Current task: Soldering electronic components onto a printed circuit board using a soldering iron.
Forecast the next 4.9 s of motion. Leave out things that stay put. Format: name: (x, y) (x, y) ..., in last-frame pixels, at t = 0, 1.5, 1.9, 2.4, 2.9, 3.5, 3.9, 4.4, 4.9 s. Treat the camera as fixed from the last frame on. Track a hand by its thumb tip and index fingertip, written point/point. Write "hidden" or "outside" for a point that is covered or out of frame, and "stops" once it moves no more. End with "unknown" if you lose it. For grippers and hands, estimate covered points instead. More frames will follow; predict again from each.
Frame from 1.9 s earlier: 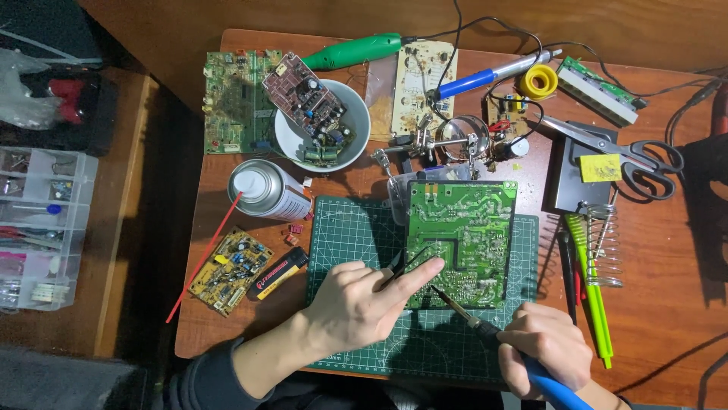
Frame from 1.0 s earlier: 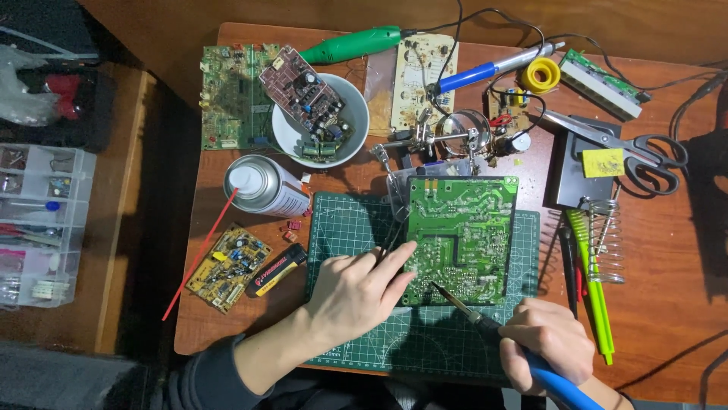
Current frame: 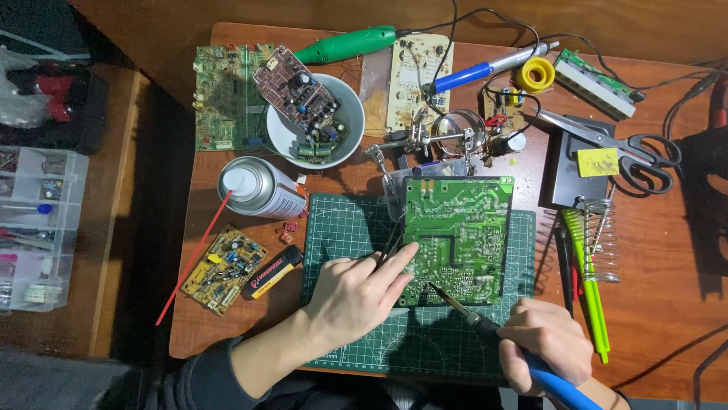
blue-handled soldering iron with black collar: (488, 330) (488, 331) (489, 331) (486, 330) (489, 332) (488, 331) (485, 333) (485, 333) (508, 347)
right hand: (502, 334)/(498, 342) (502, 332)/(498, 341) (503, 334)/(500, 346) (499, 333)/(496, 342) (504, 333)/(501, 345) (502, 335)/(502, 347) (499, 335)/(497, 345) (498, 333)/(497, 347) (523, 356)/(520, 364)

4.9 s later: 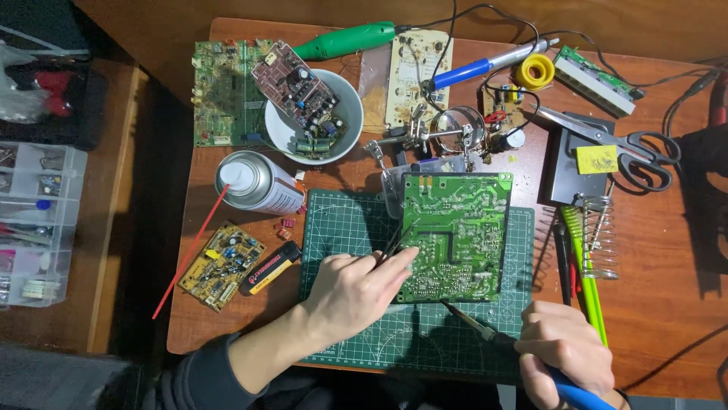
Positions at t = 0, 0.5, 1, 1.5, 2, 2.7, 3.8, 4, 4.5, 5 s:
blue-handled soldering iron with black collar: (505, 343) (514, 351) (524, 357) (507, 356) (501, 334) (489, 328) stops
right hand: (521, 352)/(517, 360) (528, 359)/(531, 373) (547, 369)/(549, 382) (518, 353)/(536, 379) (520, 339)/(513, 347) (507, 333)/(501, 340) (503, 330)/(500, 343) stops

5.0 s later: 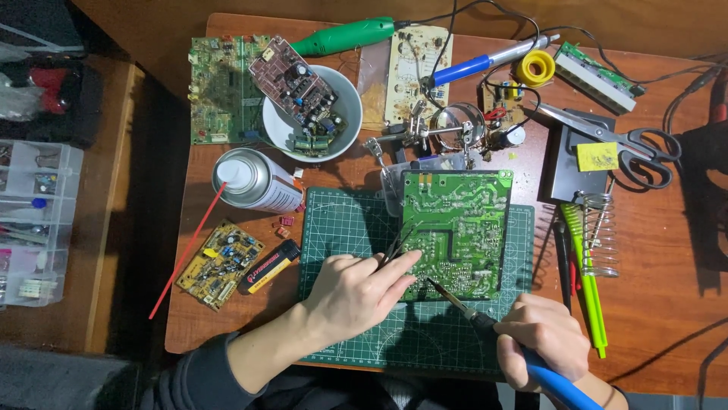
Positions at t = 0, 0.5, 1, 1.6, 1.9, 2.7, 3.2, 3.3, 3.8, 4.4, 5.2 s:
right hand: (501, 329)/(496, 339) (499, 329)/(494, 337) (500, 329)/(494, 338) (499, 330)/(493, 337) (500, 330)/(494, 340) (501, 332)/(496, 342) (514, 338)/(508, 340) (514, 337)/(507, 339) (500, 329)/(494, 339) stops

